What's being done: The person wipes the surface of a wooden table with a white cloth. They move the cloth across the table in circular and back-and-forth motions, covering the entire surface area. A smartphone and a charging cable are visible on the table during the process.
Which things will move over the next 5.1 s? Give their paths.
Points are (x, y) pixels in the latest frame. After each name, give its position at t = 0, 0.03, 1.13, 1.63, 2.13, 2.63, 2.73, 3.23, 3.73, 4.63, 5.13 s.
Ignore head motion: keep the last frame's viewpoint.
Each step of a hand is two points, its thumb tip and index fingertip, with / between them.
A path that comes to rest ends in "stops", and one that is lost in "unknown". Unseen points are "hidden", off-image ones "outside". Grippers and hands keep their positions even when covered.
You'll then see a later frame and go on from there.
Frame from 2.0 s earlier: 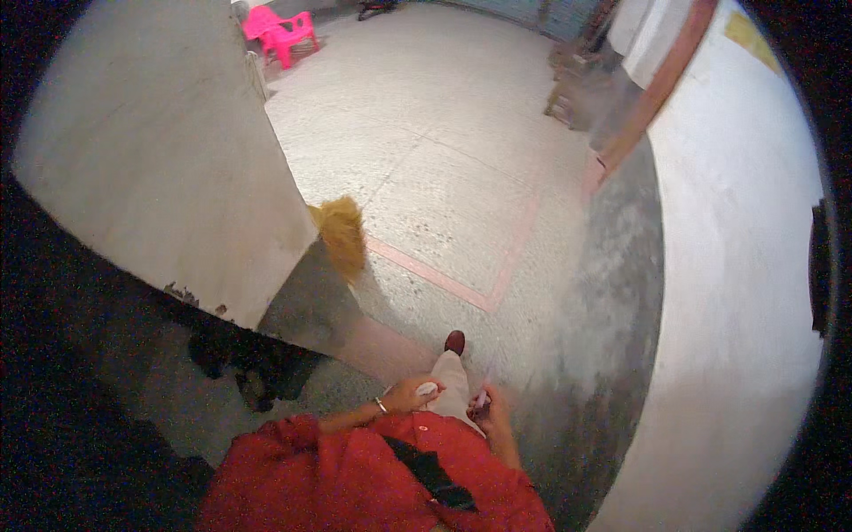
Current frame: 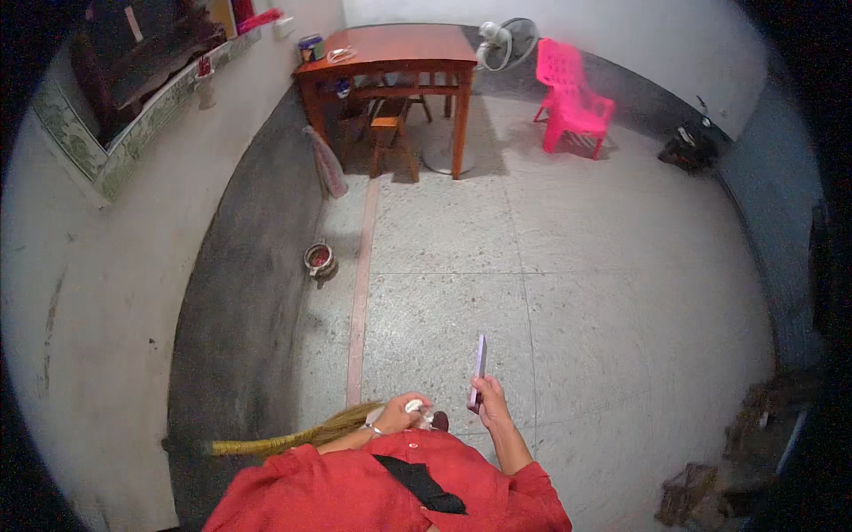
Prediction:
smartphone in a purple case: (479, 370) (477, 355) (459, 140) (423, 71) (382, 52) stops
white cloth: (418, 410) (417, 398) (428, 171) (430, 140) (397, 106) (386, 96) (385, 94) (394, 71) (410, 45) (432, 41) (428, 54)
left hand: (418, 414)/(428, 404) (419, 404)/(428, 394) (431, 167)/(431, 166) (432, 137)/(431, 136) (399, 103)/(399, 103) (389, 94)/(390, 93) (387, 92)/(388, 91) (395, 69)/(396, 68) (402, 32)/(407, 35) (423, 38)/(426, 36) (409, 58)/(408, 51)
right hand: (474, 379)/(476, 376) (472, 369)/(474, 366) (457, 143)/(460, 146) (428, 79)/(431, 66) (384, 58)/(390, 50) (374, 59)/(382, 51) (374, 59)/(382, 52) (373, 57)/(380, 51) (416, 51)/(413, 54) (443, 36)/(444, 40) (424, 57)/(425, 50)

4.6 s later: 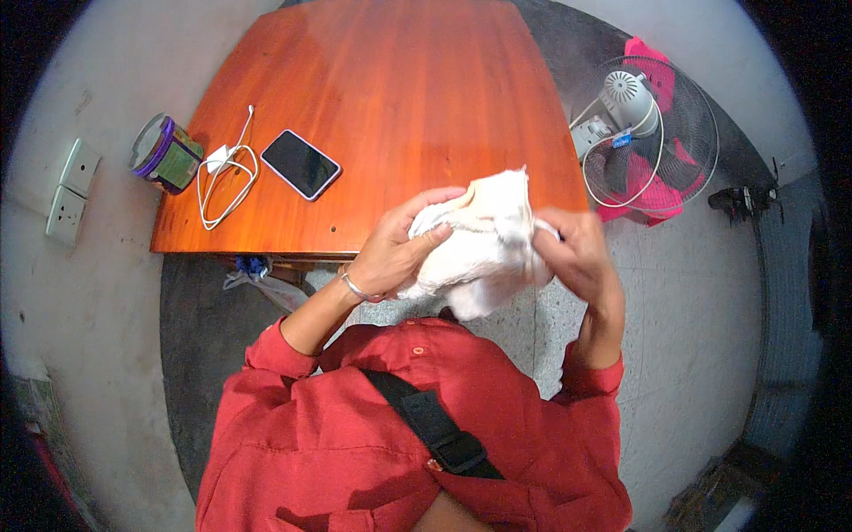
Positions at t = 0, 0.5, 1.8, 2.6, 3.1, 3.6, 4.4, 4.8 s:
smartphone in a purple case: (301, 165) (301, 165) (301, 165) (295, 162) (286, 160) (289, 158) (279, 160) (278, 160)
white cloth: (479, 243) (453, 194) (506, 149) (494, 182) (492, 169) (496, 137) (426, 190) (553, 147)
left hand: (449, 223)/(458, 188) (398, 219)/(395, 184) (371, 215)/(366, 188) (356, 186)/(360, 162) (312, 192)/(324, 177) (301, 200)/(301, 178) (280, 182)/(246, 163) (284, 198)/(249, 178)
right hand: (526, 228)/(525, 232) (443, 212)/(447, 171) (488, 150)/(498, 135) (494, 192)/(491, 174) (491, 178)/(489, 161) (473, 138)/(471, 122) (433, 203)/(419, 185) (540, 149)/(540, 132)

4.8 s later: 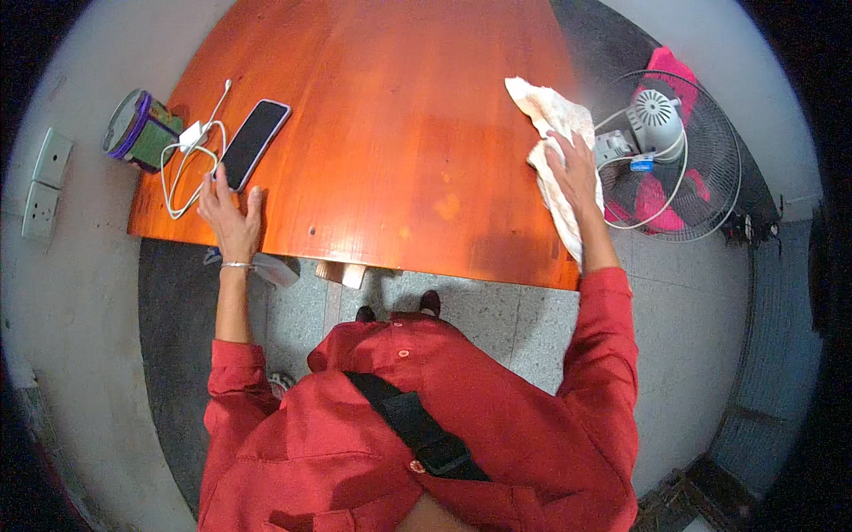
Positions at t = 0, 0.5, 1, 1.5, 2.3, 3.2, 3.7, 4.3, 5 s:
white cloth: (562, 157) (567, 159) (415, 178) (349, 211) (288, 227) (363, 139) (347, 142) (453, 140) (529, 154)
left hand: (256, 189)/(219, 166) (238, 190)/(207, 174) (240, 190)/(209, 176) (241, 185)/(215, 170) (174, 203)/(177, 181) (262, 171)/(226, 145) (255, 164)/(217, 146) (278, 190)/(241, 162) (269, 188)/(246, 164)
right hand: (547, 157)/(550, 137) (552, 145)/(560, 126) (412, 199)/(401, 174) (353, 236)/(329, 222) (277, 257)/(255, 248) (339, 154)/(331, 132) (322, 152)/(318, 127) (424, 140)/(427, 116) (502, 148)/(510, 126)

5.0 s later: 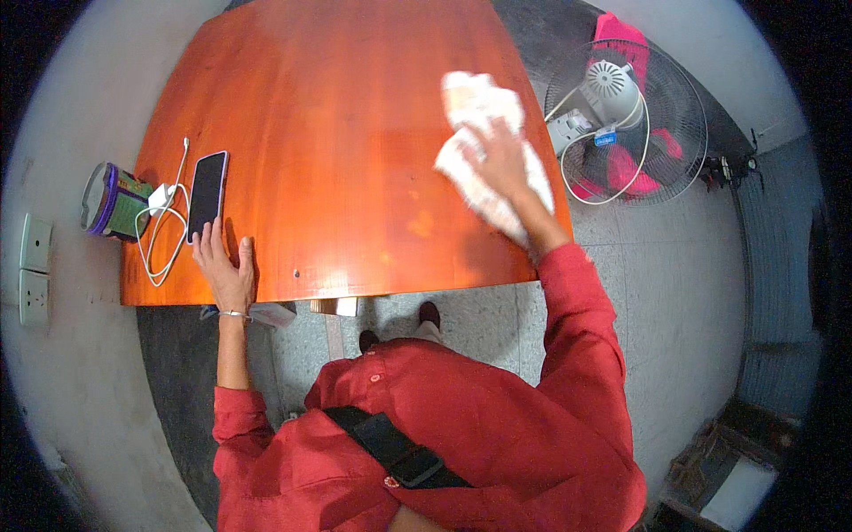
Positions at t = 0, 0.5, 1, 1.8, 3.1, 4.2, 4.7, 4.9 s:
white cloth: (493, 153) (526, 143) (414, 227) (514, 210) (340, 247) (487, 217) (562, 325) (606, 313)
left hand: (244, 239)/(217, 219) (232, 242)/(208, 225) (227, 244)/(204, 228) (228, 243)/(206, 227) (226, 244)/(207, 229) (313, 260)/(304, 228) (461, 219)/(443, 193) (466, 223)/(447, 199)
right hand: (464, 153)/(468, 129) (510, 145)/(512, 122) (404, 250)/(389, 223) (508, 232)/(504, 199) (342, 272)/(316, 254) (462, 232)/(463, 208) (568, 325)/(566, 312) (609, 319)/(610, 308)

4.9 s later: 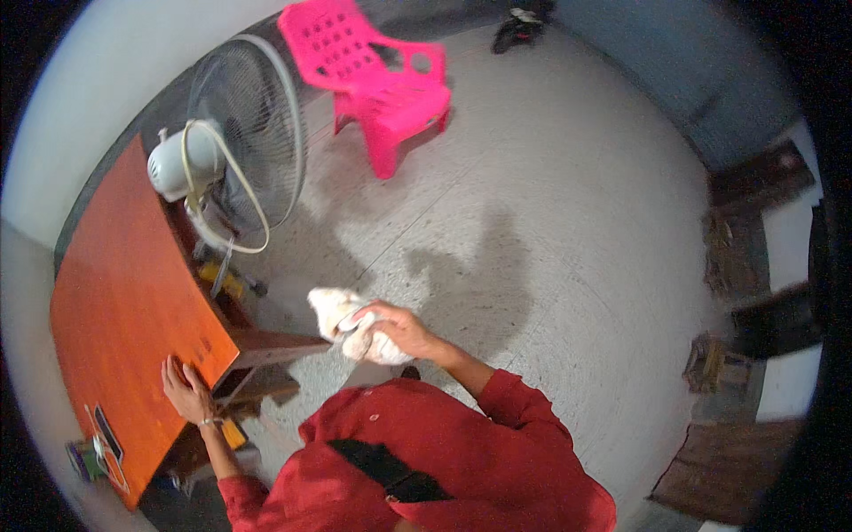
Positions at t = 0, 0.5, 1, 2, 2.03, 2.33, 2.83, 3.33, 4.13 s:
white cloth: (357, 327) (393, 240) (383, 176) (302, 104) (295, 105) (263, 97) (224, 86) (159, 149) (162, 155)
left hand: (183, 366)/(169, 357) (179, 392)/(172, 382) (185, 443)/(178, 442) (374, 330)/(369, 337) (376, 327)/(370, 335) (364, 277)/(359, 284) (397, 252)/(390, 261) (269, 134)/(262, 139) (172, 157)/(161, 165)
right hand: (371, 327)/(356, 319) (406, 235)/(392, 232) (390, 168)/(378, 167) (307, 98)/(296, 99) (301, 99)/(290, 100) (267, 88)/(259, 94) (227, 81)/(216, 82) (169, 146)/(162, 151) (178, 144)/(159, 155)

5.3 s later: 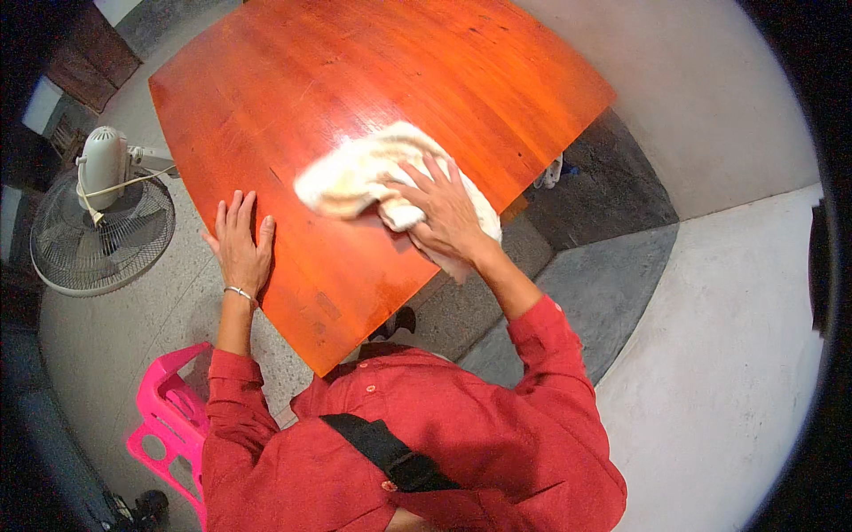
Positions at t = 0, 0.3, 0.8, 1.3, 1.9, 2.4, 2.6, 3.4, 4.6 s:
white cloth: (395, 186) (523, 129) (541, 110) (495, 81) (542, 69) (522, 56) (486, 42) (473, 98) (434, 119)
left hand: (267, 219)/(251, 195) (273, 217)/(257, 193) (258, 234)/(245, 208) (243, 239)/(236, 216) (247, 237)/(238, 213) (252, 239)/(243, 216) (250, 236)/(244, 213) (252, 228)/(246, 204) unknown
right hand: (412, 220)/(390, 186) (506, 148)/(507, 118) (548, 132)/(544, 106) (498, 94)/(488, 66) (517, 73)/(519, 50) (516, 65)/(512, 45) (462, 46)/(461, 26) (456, 117)/(444, 89) (442, 143)/(420, 114)

